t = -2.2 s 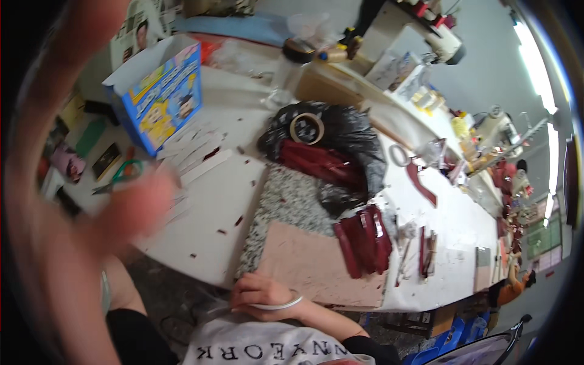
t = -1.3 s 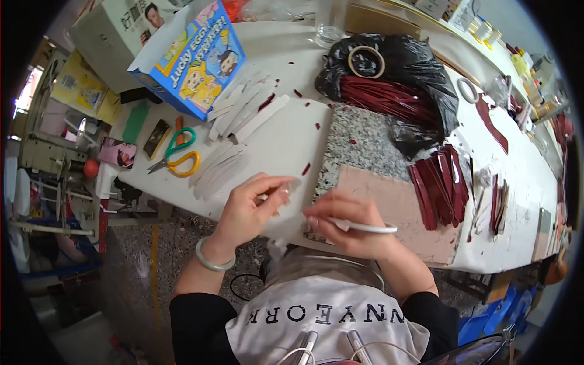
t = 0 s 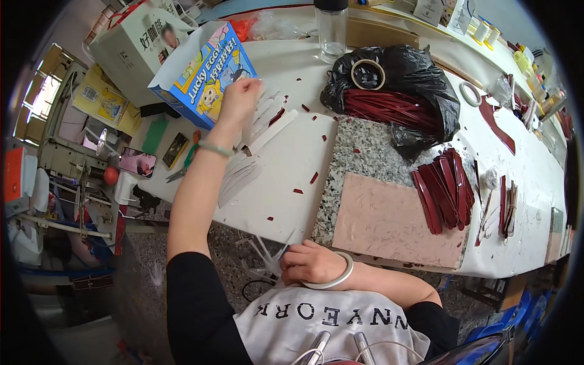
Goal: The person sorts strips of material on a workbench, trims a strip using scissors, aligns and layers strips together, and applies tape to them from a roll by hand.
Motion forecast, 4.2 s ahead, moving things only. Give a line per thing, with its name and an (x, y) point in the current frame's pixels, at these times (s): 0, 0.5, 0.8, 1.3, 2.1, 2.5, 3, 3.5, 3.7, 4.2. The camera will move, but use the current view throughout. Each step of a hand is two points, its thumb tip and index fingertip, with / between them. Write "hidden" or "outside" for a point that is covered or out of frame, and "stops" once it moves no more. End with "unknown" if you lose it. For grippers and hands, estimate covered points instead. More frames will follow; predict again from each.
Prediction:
bunch of clear peeled film strips: (270, 259) (273, 248) (281, 245) (301, 252) (271, 260) (279, 255) (290, 242) (315, 252) (303, 250) (263, 268)
white strip: hidden (240, 166) (244, 172) (303, 239) (243, 141) hidden hidden hidden hidden hidden
white strip: hidden hidden hidden hidden hidden (242, 166) (288, 217) (307, 230) (291, 221) (246, 132)
left hand: (261, 85)/(263, 88) (238, 162)/(233, 155) (241, 176)/(237, 164) (312, 226)/(317, 218) (242, 112)/(248, 112) (246, 149)/(242, 141) (283, 207)/(287, 195) (301, 211)/(305, 204) (291, 200)/(298, 191) (243, 103)/(247, 100)
right hand: (296, 281)/(290, 279) (297, 270)/(292, 267) (305, 258)/(300, 255) (328, 224)/(328, 218) (295, 280)/(286, 276) (295, 269)/(288, 266) (307, 221)/(301, 212) (322, 209)/(315, 196) (314, 212)/(306, 196) (281, 281)/(275, 276)

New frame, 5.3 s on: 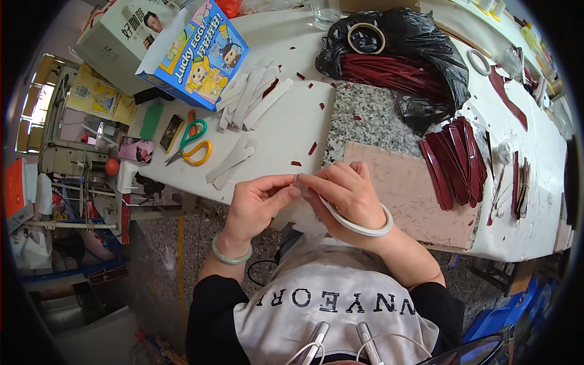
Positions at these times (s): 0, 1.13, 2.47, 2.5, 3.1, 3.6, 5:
bunch of clear peeled film strips: (306, 221) (269, 252) (309, 226) (311, 228) (317, 226) (281, 251) (312, 233)
white strip: (290, 203) (242, 110) hidden hidden hidden hidden hidden
white strip: hidden hidden (298, 203) (300, 204) (306, 208) (267, 147) hidden
left hand: (292, 190)/(297, 178) (239, 70)/(246, 71) (292, 190)/(296, 179) (293, 191)/(298, 181) (301, 192)/(302, 182) (258, 110)/(264, 109) (299, 196)/(304, 186)
right hand: (314, 196)/(305, 182) (286, 255)/(279, 247) (317, 199)/(306, 184) (318, 200)/(307, 183) (325, 183)/(321, 164) (296, 239)/(287, 230) (314, 194)/(313, 189)

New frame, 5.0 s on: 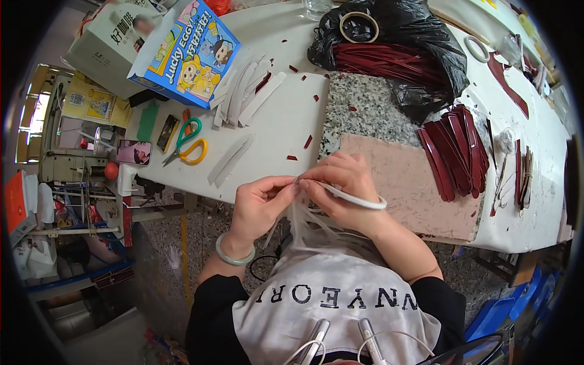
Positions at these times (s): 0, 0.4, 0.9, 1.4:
bunch of clear peeled film strips: (308, 228) (298, 234) (274, 233) (265, 226)
white strip: (297, 208) (279, 197) (245, 124) hidden
left hand: (294, 191)/(299, 180) (274, 173)/(285, 162) (231, 92)/(239, 91) (236, 140)/(231, 131)
right hand: (309, 188)/(307, 183) (299, 185)/(288, 168) (286, 245)/(282, 238) (285, 248)/(286, 238)

